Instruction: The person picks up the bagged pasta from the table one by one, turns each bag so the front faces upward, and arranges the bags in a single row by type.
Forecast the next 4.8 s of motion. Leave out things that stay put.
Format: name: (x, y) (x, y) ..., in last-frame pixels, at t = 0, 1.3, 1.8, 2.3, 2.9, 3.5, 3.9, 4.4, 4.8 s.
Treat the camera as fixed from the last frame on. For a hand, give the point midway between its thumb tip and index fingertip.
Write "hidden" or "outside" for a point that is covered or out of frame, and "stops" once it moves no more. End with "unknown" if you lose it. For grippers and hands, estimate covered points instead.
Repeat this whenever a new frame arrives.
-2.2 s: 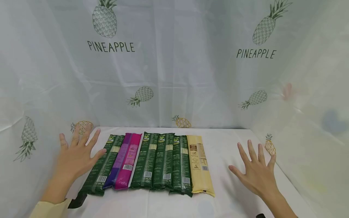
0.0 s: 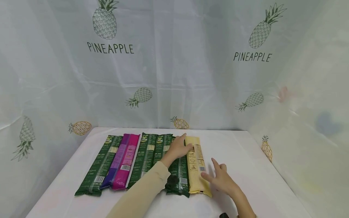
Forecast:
yellow pasta bag: (197, 165) (196, 164) (195, 162) (184, 157) (180, 153) (179, 152) (178, 153) stops
left hand: (189, 139) (193, 145) (190, 141) (181, 133) (177, 130) (181, 131) (185, 132) (182, 133) (180, 132)
right hand: (208, 168) (201, 173) (199, 170) (189, 165) (186, 165) (184, 165) (182, 166) stops

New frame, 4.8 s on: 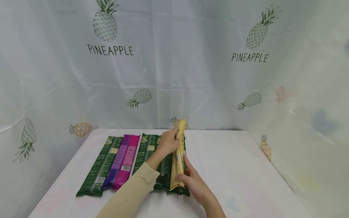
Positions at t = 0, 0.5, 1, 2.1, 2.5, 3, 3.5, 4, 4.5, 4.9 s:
yellow pasta bag: (178, 154) (179, 154) (181, 151) (179, 150) (181, 150) (183, 149) (187, 153) (196, 156) (211, 157) (217, 158)
left hand: (180, 132) (177, 132) (180, 130) (177, 128) (177, 129) (178, 130) (180, 136) (188, 140) (204, 144) (210, 146)
right hand: (180, 165) (181, 161) (181, 163) (187, 159) (188, 161) (188, 160) (192, 163) (204, 166) (221, 168) (227, 168)

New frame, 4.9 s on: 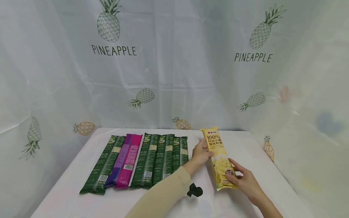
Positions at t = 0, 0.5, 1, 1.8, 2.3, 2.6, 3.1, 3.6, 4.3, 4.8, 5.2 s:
yellow pasta bag: (219, 159) (224, 158) (226, 160) stops
left hand: (212, 146) (217, 148) (221, 150) (220, 152) (221, 151) (220, 151) (220, 152) (216, 151) (178, 142) (150, 138) (132, 134)
right hand: (229, 169) (235, 168) (238, 169) (236, 168) (237, 169) (237, 168) (238, 170) (237, 170) (220, 165) (189, 164) (165, 163)

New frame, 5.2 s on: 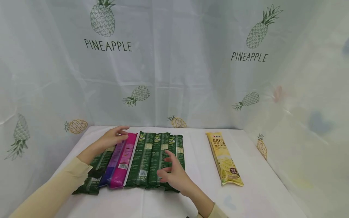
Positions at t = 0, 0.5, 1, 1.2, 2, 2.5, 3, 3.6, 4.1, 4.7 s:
pink and purple pasta bag: (119, 159) (119, 159) (120, 159) (120, 158) (120, 158) (122, 158) (130, 151) (159, 148) (170, 151) (171, 152)
left hand: (127, 133) (120, 135) (119, 139) (119, 141) (120, 141) (122, 143) (129, 131) (154, 126) (162, 128) (163, 129)
right hand: (161, 162) (133, 164) (121, 170) (119, 171) (117, 173) (120, 172) (129, 166) (164, 163) (173, 160) (173, 160)

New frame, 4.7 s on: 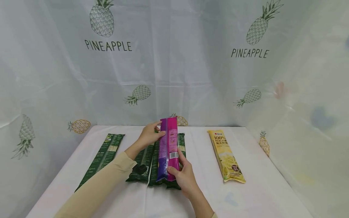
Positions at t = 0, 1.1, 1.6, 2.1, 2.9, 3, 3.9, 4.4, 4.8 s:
left hand: (164, 127) (169, 126) (168, 125) (170, 126) (171, 124) (170, 124) (165, 124) stops

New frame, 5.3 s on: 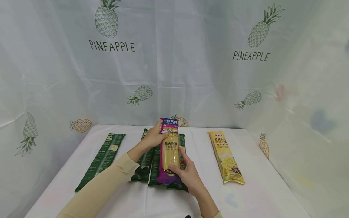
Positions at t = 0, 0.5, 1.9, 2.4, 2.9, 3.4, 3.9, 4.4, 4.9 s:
pink and purple pasta bag: (170, 150) (168, 149) (172, 150) (175, 150) (183, 149) (192, 151) (201, 154) (206, 156) (207, 156)
left hand: (166, 127) (164, 125) (166, 128) (170, 129) (176, 132) (184, 135) (193, 138) (199, 142) (200, 142)
right hand: (175, 156) (177, 157) (179, 159) (183, 160) (191, 160) (201, 161) (210, 163) (216, 164) (216, 164)

